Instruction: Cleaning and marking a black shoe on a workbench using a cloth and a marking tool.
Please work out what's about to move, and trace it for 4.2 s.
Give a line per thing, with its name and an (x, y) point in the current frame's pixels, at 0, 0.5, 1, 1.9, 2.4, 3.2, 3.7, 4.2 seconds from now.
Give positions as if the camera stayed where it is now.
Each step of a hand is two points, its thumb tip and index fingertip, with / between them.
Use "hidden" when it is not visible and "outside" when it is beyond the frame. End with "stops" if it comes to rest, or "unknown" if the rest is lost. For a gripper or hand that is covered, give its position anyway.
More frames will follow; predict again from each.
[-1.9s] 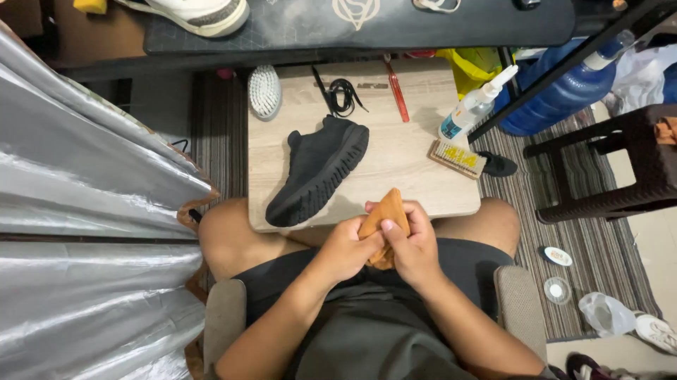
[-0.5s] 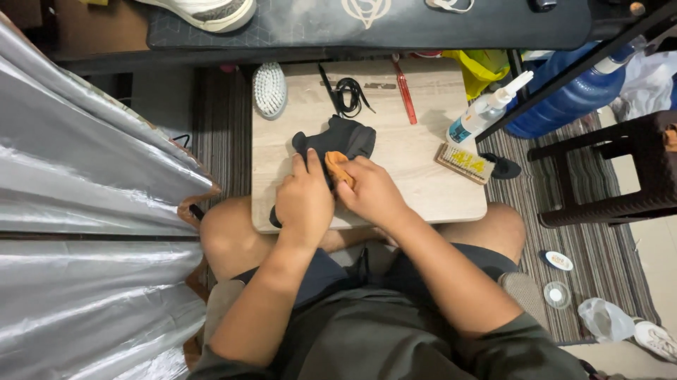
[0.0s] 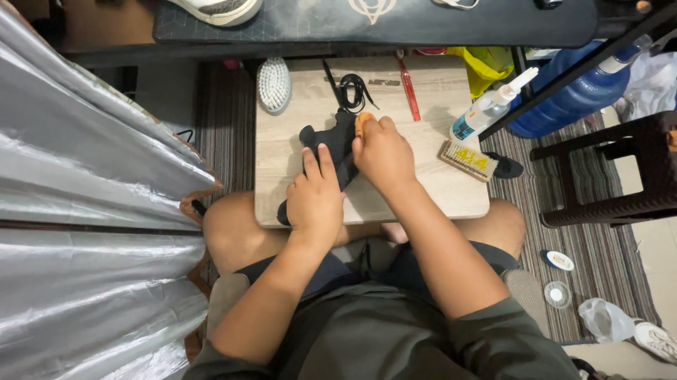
black sneaker: (330, 158) (331, 169) (344, 167) (340, 165) (331, 162) (331, 160) (338, 161) (326, 170)
orange cloth: (363, 123) (352, 156) (383, 204) (358, 191) (352, 168) (347, 179) (337, 201) (357, 173)
left hand: (340, 200)/(320, 149) (334, 209)/(305, 174) (335, 206)/(310, 178) (334, 215)/(316, 183) (337, 209)/(316, 182) (334, 213)/(315, 182) (328, 216)/(314, 182) (325, 222)/(296, 181)
right hand: (358, 139)/(368, 135) (351, 173)/(357, 166) (386, 210)/(381, 205) (357, 207)/(354, 193) (351, 187)/(351, 169) (350, 200)/(345, 182) (348, 218)/(336, 201) (363, 189)/(354, 173)

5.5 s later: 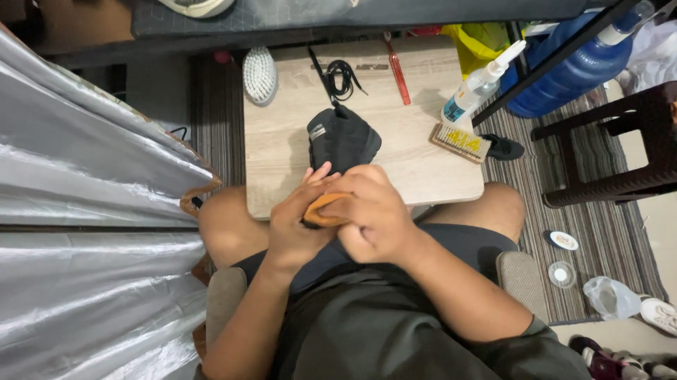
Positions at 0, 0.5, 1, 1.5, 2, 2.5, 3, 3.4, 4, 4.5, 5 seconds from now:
black sneaker: (337, 156) (334, 161) (350, 174) (347, 176) (399, 137) (420, 134) (418, 130) (383, 134) (298, 136) (281, 139) (283, 143)
orange cloth: (328, 209) (371, 181) (381, 214) (436, 165) (458, 174) (488, 186) (492, 188) (474, 191) (414, 188) (376, 206) (407, 192)
left hand: (352, 215)/(337, 189) (355, 215)/(336, 190) (361, 239)/(338, 208) (318, 268)/(276, 224) (336, 212)/(287, 128) (346, 199)/(291, 125) (350, 199)/(286, 127) (356, 190)/(239, 145) (346, 165)/(318, 144) (358, 172)/(305, 147) (342, 170)/(297, 148)
right hand: (342, 215)/(314, 215) (383, 190)/(367, 184) (392, 221)/(372, 217) (441, 158)/(439, 142) (517, 134)/(481, 85) (561, 154)/(524, 107) (563, 165)/(542, 117) (517, 167)/(502, 128) (403, 184)/(418, 149) (368, 215)/(357, 196) (406, 195)/(397, 179)

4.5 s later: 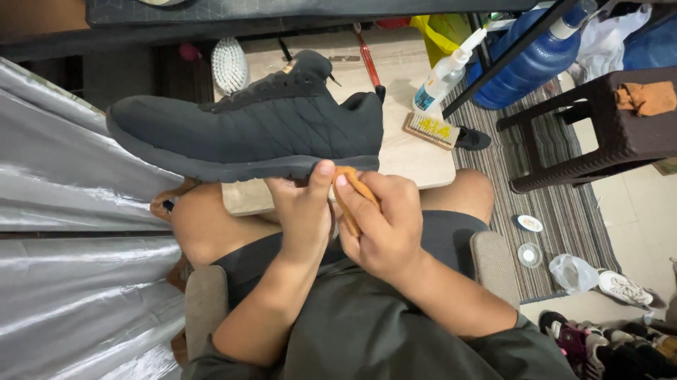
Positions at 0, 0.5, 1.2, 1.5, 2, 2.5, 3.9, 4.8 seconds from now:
black sneaker: (256, 129) (258, 133) (266, 134) (277, 136) (334, 152) (319, 159) (322, 154) (301, 142)
orange cloth: (354, 190) (383, 175) (344, 195) (359, 196) (381, 215) (365, 198) (362, 150) (331, 142)
left hand: (335, 159)/(281, 137) (319, 157)/(272, 138) (326, 165)/(276, 149) (327, 166)/(281, 145) (307, 179)/(320, 158) (277, 179)/(295, 149) (319, 171)/(336, 154) (286, 139)/(323, 117)
right hand: (347, 200)/(335, 180) (383, 179)/(374, 163) (345, 214)/(331, 196) (364, 204)/(348, 189) (381, 179)/(366, 157) (361, 205)/(362, 171) (361, 146)/(364, 142) (333, 147)/(339, 155)

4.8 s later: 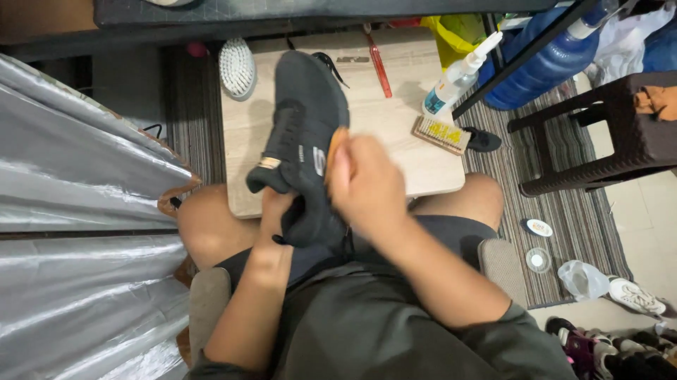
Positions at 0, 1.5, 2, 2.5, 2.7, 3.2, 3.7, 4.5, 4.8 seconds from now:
black sneaker: (307, 148) (316, 141) (302, 157) (291, 159) (292, 162) (283, 162) (280, 168) (280, 180) (281, 179)
orange cloth: (337, 146) hidden (303, 176) (299, 157) (309, 143) (322, 177) (325, 194) (348, 183) (354, 184)
left hand: (291, 145)/(330, 123) (364, 193)/(295, 142) (301, 162)/(297, 149) (298, 167)/(260, 134) (322, 176)/(280, 127) (296, 182)/(254, 140) (277, 186)/(228, 149) (258, 211)/(219, 163) (256, 214)/(217, 172)
right hand: (339, 151)/(346, 159) (344, 143)/(354, 97) (324, 171)/(312, 141) (316, 160)/(309, 129) (322, 149)/(313, 119) (328, 180)/(319, 158) (326, 197)/(324, 183) (355, 193)/(351, 179) (361, 191)/(353, 187)

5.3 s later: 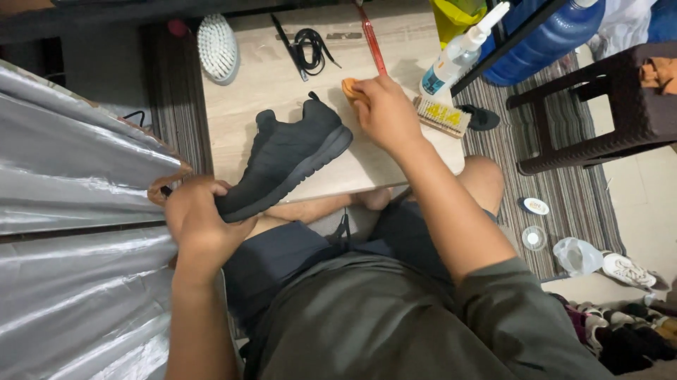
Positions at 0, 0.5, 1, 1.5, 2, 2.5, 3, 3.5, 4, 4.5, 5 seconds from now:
black sneaker: (284, 158) (285, 155) (284, 155) (279, 145) (294, 152) (311, 179) (317, 178) (320, 174) (325, 178) stops
orange cloth: (352, 90) (348, 25) (347, 35) (345, 45) stops
thin black marking tool: (289, 46) (289, 46) (289, 46) (279, 37) (372, 92) (382, 95) (374, 86) (375, 98) (374, 99) (385, 100) (391, 105)
left hand: (255, 207)/(220, 181) (260, 210)/(244, 184) (263, 212)/(240, 185) (285, 189)/(252, 138) (308, 158)/(310, 97) (338, 152)/(318, 105) (349, 158)/(323, 100) (357, 154)/(326, 104) stops
right hand: (358, 103)/(356, 89) (358, 38)/(357, 29) (319, 36)/(321, 35) (301, 59)/(305, 56) (423, 138)/(388, 109) (417, 100)/(398, 101) (366, 102)/(374, 106) (360, 120)/(368, 118) (355, 118)/(364, 120) (358, 119)/(367, 121) (359, 122)/(368, 125)

